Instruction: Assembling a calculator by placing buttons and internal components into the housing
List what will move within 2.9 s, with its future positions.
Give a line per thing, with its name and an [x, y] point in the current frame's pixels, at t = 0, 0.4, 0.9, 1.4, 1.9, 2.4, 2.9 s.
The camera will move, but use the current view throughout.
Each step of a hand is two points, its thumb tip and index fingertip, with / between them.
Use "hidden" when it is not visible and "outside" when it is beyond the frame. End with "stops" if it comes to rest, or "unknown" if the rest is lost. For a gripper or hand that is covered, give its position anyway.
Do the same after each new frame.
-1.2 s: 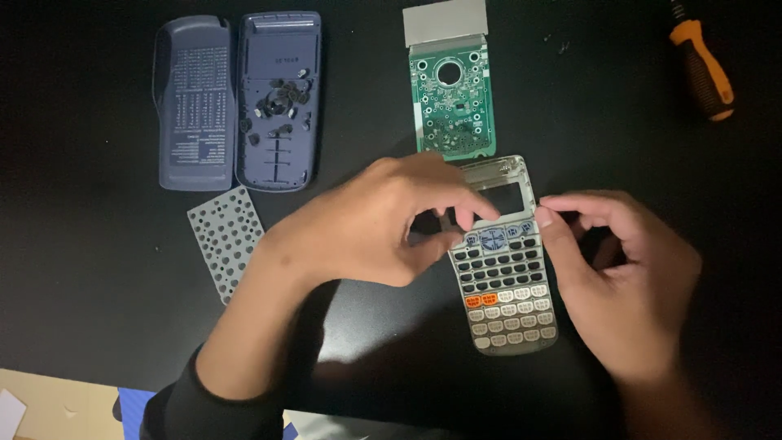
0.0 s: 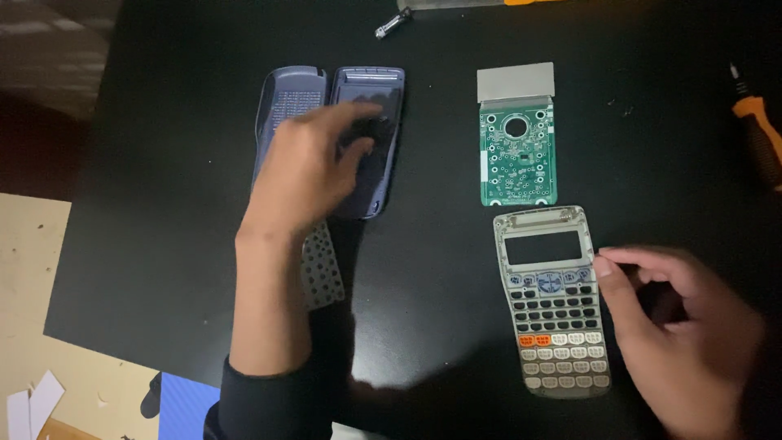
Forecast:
left hand: [362, 144]/[379, 111] [378, 133]/[397, 115] [381, 131]/[399, 121] [380, 128]/[396, 120] [384, 131]/[397, 114] [383, 133]/[400, 110] [380, 136]/[403, 112]

